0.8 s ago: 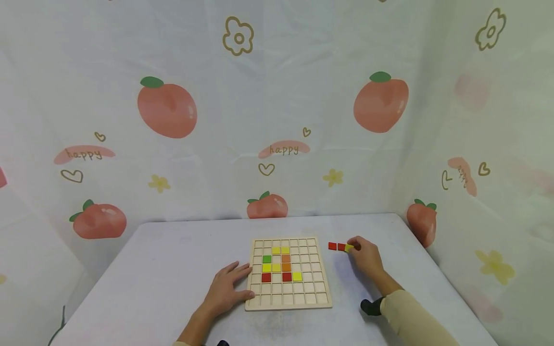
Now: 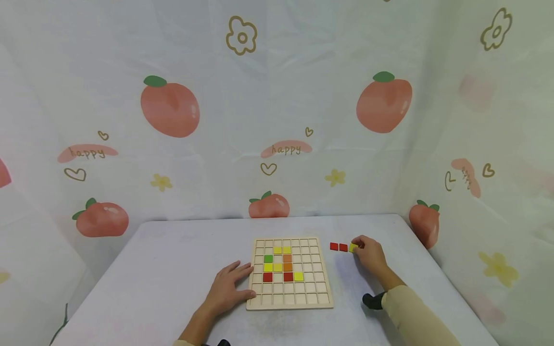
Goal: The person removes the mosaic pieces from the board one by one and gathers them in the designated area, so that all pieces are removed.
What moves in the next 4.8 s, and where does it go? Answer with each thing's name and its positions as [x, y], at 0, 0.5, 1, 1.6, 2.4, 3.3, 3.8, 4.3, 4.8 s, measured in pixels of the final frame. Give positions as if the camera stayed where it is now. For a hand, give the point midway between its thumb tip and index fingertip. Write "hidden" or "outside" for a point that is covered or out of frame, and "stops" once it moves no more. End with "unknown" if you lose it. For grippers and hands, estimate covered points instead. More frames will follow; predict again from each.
right hand: [353, 248] [354, 246] [348, 243] [332, 243] [314, 252] [297, 269] [295, 279] stops

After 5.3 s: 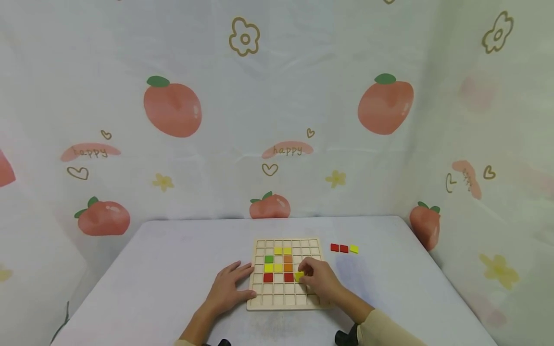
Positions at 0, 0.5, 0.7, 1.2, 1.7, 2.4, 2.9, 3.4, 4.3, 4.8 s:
yellow square tile: [299, 276] [311, 270] [318, 266] [336, 261] [345, 258] [356, 255] [361, 253] stops
right hand: [296, 278] [308, 272] [317, 268] [336, 263] [345, 260] [357, 257] [363, 254] [365, 252] [362, 248] [354, 244]

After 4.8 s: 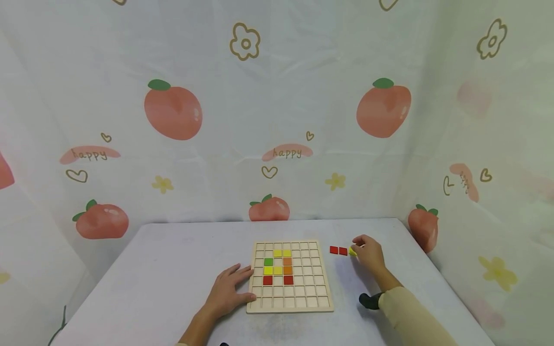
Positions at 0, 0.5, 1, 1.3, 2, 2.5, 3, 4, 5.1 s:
right hand: [353, 246] [340, 244] [329, 243] [323, 243] [308, 245] [300, 247] [291, 248] [283, 256] [285, 255]

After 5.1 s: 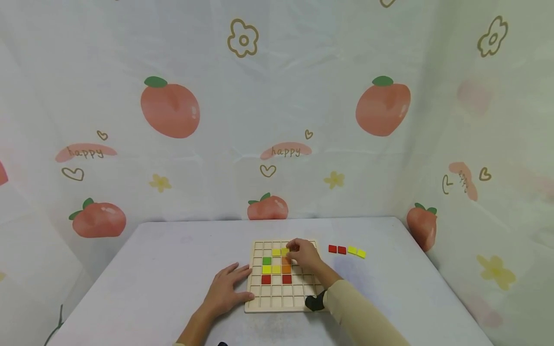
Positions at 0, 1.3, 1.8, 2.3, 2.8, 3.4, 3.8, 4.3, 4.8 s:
yellow square tile: [285, 252] [300, 253] [311, 254] [323, 256] [330, 258] stops
right hand: [283, 254] [297, 254] [310, 255] [324, 255] [331, 259] [332, 254] [323, 249] [308, 252] [294, 254]

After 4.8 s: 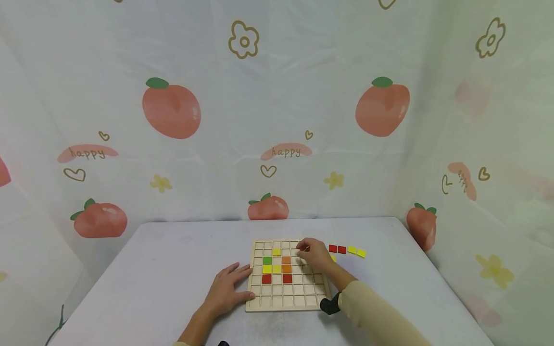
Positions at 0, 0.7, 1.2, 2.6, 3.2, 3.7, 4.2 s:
orange square tile: [287, 260] [286, 260] [286, 261] [299, 260] [319, 262] [336, 262] [342, 262]
right hand: [294, 254] [284, 261] [283, 261] [295, 261] [316, 264] [333, 265] [339, 263]

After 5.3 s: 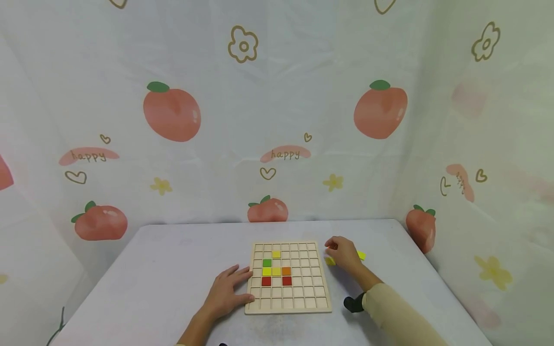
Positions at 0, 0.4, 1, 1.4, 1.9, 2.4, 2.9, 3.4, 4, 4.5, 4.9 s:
orange square tile: [287, 272] [287, 272] [287, 272] [287, 272] [285, 271] [285, 271] [286, 270] [294, 269] [311, 270] [325, 268] [338, 268]
right hand: [325, 251] [313, 253] [294, 261] [283, 270] [283, 273] [283, 272] [281, 273] [291, 271] [308, 271] [323, 269] [336, 269]

